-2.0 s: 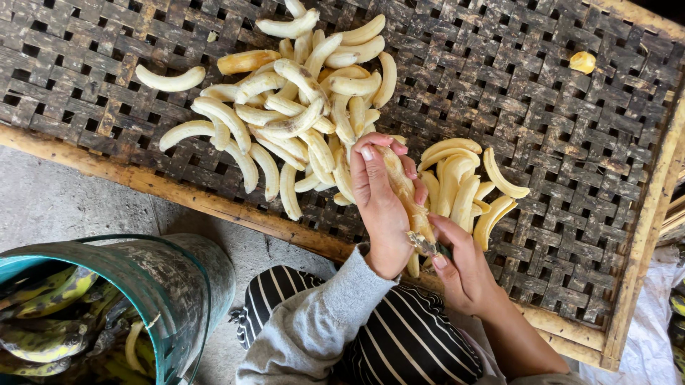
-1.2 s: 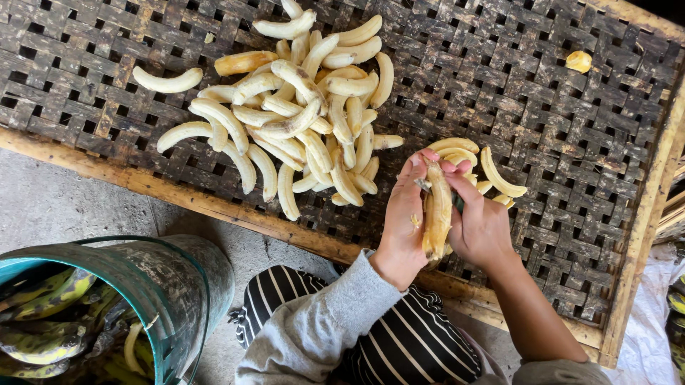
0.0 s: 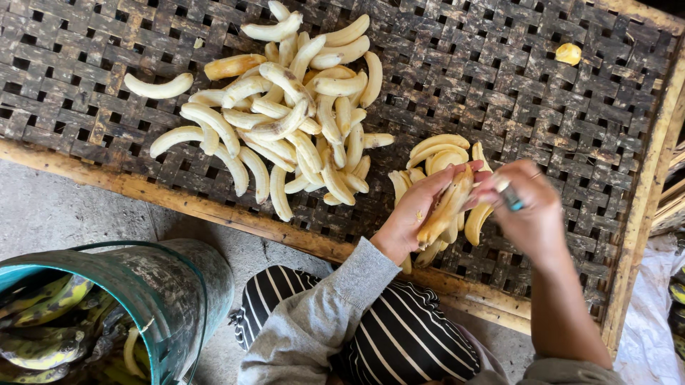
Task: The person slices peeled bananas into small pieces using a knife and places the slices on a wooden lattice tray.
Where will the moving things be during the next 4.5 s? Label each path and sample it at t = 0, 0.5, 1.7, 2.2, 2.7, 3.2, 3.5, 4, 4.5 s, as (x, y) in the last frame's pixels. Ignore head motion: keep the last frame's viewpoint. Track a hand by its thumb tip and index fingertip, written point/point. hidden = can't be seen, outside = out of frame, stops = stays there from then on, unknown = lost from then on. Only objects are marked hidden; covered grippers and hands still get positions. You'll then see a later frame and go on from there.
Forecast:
small knife with teal handle: (510, 197) (592, 167) (460, 186) (572, 109) (409, 203) (411, 241) (412, 240) (408, 234) hidden
browned peeled banana: (447, 206) (460, 176) hidden hidden hidden hidden hidden hidden hidden
peeled banana with brown tip: (335, 183) (335, 183) (369, 165) (333, 180) (348, 184) (351, 194) (359, 199) (376, 208) (407, 217)
left hand: (449, 166)/(477, 167) (481, 185)/(473, 137) (361, 165)/(350, 128) (309, 147)/(306, 138) (311, 149)/(326, 148) (317, 158)/(320, 146) (321, 161)/(328, 156) (340, 162)/(357, 166) (382, 174)/(401, 176)
right hand: (476, 187)/(480, 190) (543, 149)/(552, 150) (444, 194)/(457, 162) (507, 107)/(527, 71) (423, 214)/(412, 183) (417, 250)/(403, 222) (418, 251)/(408, 224) (408, 239)/(405, 208) (418, 210)/(423, 183)

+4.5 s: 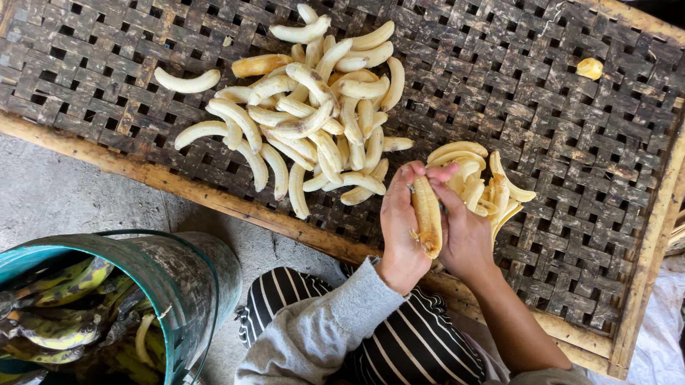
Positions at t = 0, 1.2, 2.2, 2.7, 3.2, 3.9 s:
small knife with teal handle: hidden (484, 179) (421, 232) (422, 225) (432, 200) (461, 174)
peeled banana with brown tip: (427, 216) (446, 202) hidden hidden hidden hidden
peeled banana: (360, 181) (400, 156) (401, 176) (409, 180) (420, 186) (446, 185)
left hand: (403, 174)/(422, 177) (409, 159)/(406, 137) (365, 143)/(376, 129) (376, 147)/(387, 136) (393, 149)/(407, 139) (432, 149)/(443, 146)
right hand: (435, 212)/(442, 185) (492, 194)/(511, 165) (426, 243)/(426, 213) (426, 229)/(430, 201) (434, 211)/(433, 189) (460, 182)/(466, 158)

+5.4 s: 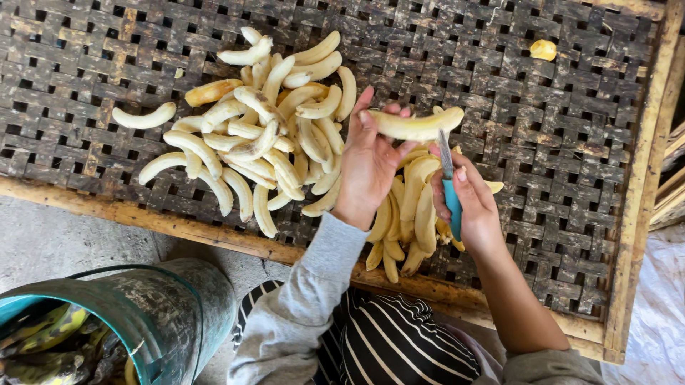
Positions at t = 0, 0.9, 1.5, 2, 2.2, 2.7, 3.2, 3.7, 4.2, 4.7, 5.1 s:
small knife with teal handle: (449, 184) (425, 212) (424, 204) (429, 166) (431, 155) (461, 102) (436, 144) (413, 200) (412, 195) (421, 165) (432, 148)
peeled banana: (417, 126) (373, 155) (388, 170) (415, 178) (417, 172) (412, 186) (412, 186) hidden hidden hidden hidden
peeled banana: (321, 107) (321, 107) (321, 107) (321, 107) (321, 107) (354, 110) (388, 113) (371, 151) (385, 164) (406, 179) (414, 170)
left hand: (361, 114)/(370, 90) (335, 116)/(349, 106) (350, 122)/(365, 118) (395, 133)/(406, 136) (401, 132)/(417, 132) (337, 109)/(339, 80) (364, 104)/(359, 65) (338, 119)/(350, 105) (357, 127)/(369, 125) (386, 141)/(405, 141) (405, 153)/(398, 126)
right hand: (462, 171)/(437, 150) (430, 219)/(421, 193) (422, 212)/(419, 179) (436, 181)/(429, 148) (434, 163)/(431, 134) (468, 115)/(480, 84) (441, 150)/(441, 121) (422, 210)/(408, 179) (414, 202)/(411, 175) (423, 173)/(420, 145) (438, 156)/(446, 135)

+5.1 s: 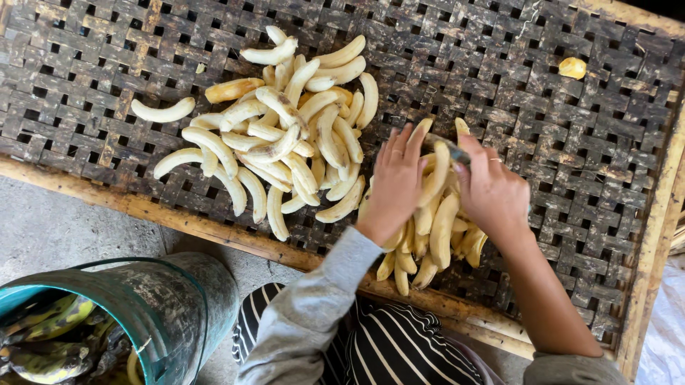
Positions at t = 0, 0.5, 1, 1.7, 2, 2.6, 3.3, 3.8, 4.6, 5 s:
small knife with teal handle: (454, 152) (469, 157) (427, 213) (419, 240) (433, 234) (465, 213) (512, 213) (503, 219) (494, 219) (469, 230)
peeled banana: (327, 137) (341, 139) (366, 180) (384, 208) (414, 216) (457, 231) (501, 237) (492, 246) (457, 278) (457, 278)
left hand: (425, 155)/(420, 127) (339, 145)/(352, 128) (338, 145)/(346, 130) (350, 159)/(367, 155) (378, 169)/(398, 165) (446, 181)/(460, 190) (497, 223)/(511, 201) (496, 234)/(507, 216) (349, 203)/(362, 178) (348, 204)/(357, 181)
right hand: (459, 161)/(470, 139) (472, 167)/(493, 137) (436, 212)/(420, 181) (418, 248)/(421, 219) (432, 240)/(436, 212) (468, 224)/(472, 198) (519, 225)/(527, 200) (516, 237)/(517, 214) (501, 229)/(519, 206) (473, 244)/(492, 217)

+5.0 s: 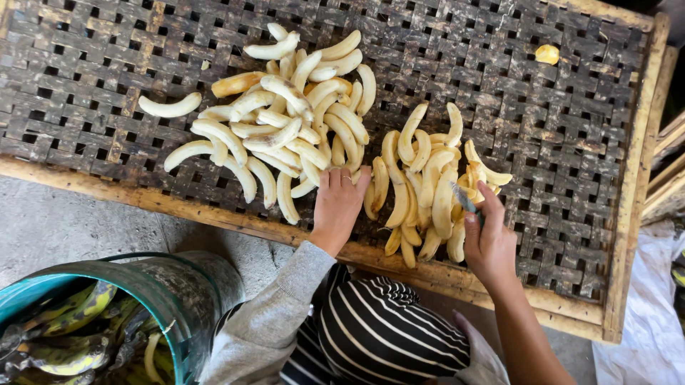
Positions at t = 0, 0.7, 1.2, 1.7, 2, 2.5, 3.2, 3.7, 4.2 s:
small knife with teal handle: (467, 201) (529, 309) (520, 302) (426, 257) (373, 231) (387, 245) (390, 241) (421, 202) (449, 167)
peeled banana: (354, 175) (383, 162) (316, 204) (301, 202) (331, 200) (355, 212) (364, 236) (384, 230) (428, 205)
left hand: (351, 188)/(360, 165) (389, 152)/(387, 110) (308, 153)/(320, 133) (282, 149)/(302, 138) (300, 160)/(314, 151) (316, 171)/(331, 161) (330, 181)/(347, 176) (368, 185)/(384, 188) (419, 165)/(428, 152)
right hand: (471, 214)/(487, 187) (516, 293)/(561, 284) (508, 281)/(556, 275) (388, 234)/(390, 200) (382, 244)/(378, 211) (390, 253)/(388, 221) (391, 249)/(392, 224) (399, 229)/(400, 202) (452, 182)/(466, 157)

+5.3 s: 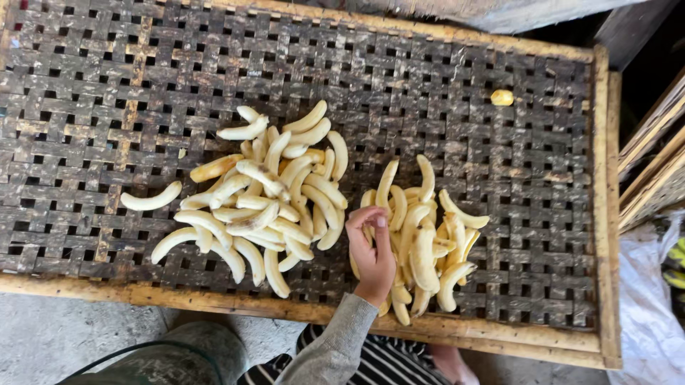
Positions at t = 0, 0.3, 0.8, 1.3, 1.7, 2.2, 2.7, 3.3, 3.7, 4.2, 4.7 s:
small knife with teal handle: hidden hidden hidden (645, 324) (571, 302) (439, 224) (392, 156) (438, 137) (449, 117) (427, 143) (400, 223)
peeled banana: (329, 189) (329, 189) (329, 189) (329, 189) (329, 189) (323, 171) (318, 156) (320, 157) (318, 145) (350, 158) (352, 178)
left hand: (382, 223)/(379, 216) (388, 231)/(381, 220) (395, 261)/(399, 242) (440, 248)/(444, 226) (454, 174)/(454, 160) (317, 174)/(336, 154) (318, 159)/(322, 139) (312, 170)/(321, 149) (315, 155)/(319, 138) (318, 143)/(300, 115) (303, 163)/(300, 136)
right hand: (432, 331)/(435, 329) (423, 334)/(424, 332) (511, 337)/(514, 333) (641, 346)/(667, 338) (565, 317)/(573, 277) (433, 241)/(431, 223) (382, 177)/(377, 158) (424, 155)/(414, 138) (433, 133)/(421, 115) (433, 168)/(420, 143) (403, 232)/(394, 194)

